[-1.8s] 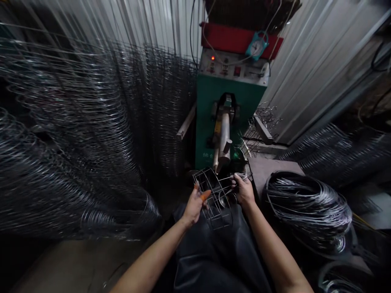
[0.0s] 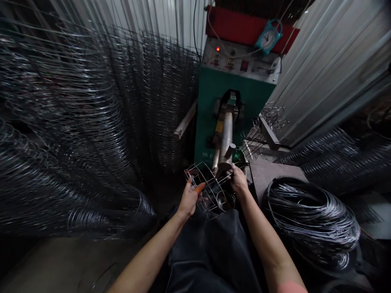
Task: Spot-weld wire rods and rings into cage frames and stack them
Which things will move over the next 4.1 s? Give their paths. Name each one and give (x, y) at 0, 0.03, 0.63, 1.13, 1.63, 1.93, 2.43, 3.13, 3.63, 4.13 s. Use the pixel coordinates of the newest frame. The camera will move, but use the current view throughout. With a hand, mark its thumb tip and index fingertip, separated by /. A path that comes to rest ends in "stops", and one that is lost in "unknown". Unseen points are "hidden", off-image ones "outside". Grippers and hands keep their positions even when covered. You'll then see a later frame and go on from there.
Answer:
wire cage frame: (209, 188) (209, 188) (210, 188) (210, 192) (204, 218) (204, 234) (206, 250) (203, 272) (199, 262) (202, 213)
left hand: (205, 183)/(195, 175) (205, 183)/(195, 175) (204, 180)/(195, 174) (203, 182)/(196, 176) (185, 217)/(184, 201) (177, 227)/(183, 212) (167, 215)/(165, 198) (205, 205)/(216, 192) (187, 200)/(192, 184) (173, 197)/(178, 199)
right hand: (232, 162)/(232, 168) (231, 162)/(231, 168) (227, 160)/(229, 165) (229, 164)/(231, 168) (243, 202)/(242, 200) (271, 203)/(267, 193) (255, 222)/(250, 218) (240, 200)/(232, 190) (243, 200)/(235, 194) (260, 210)/(257, 202)

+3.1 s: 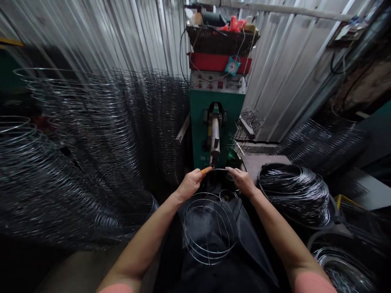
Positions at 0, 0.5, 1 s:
wire cage frame: (210, 221) (206, 214) (205, 192)
left hand: (205, 178)/(211, 168) (192, 175)/(194, 166) (182, 181)/(185, 185)
right hand: (229, 173)/(223, 169) (231, 172)/(225, 170) (247, 182)/(245, 179)

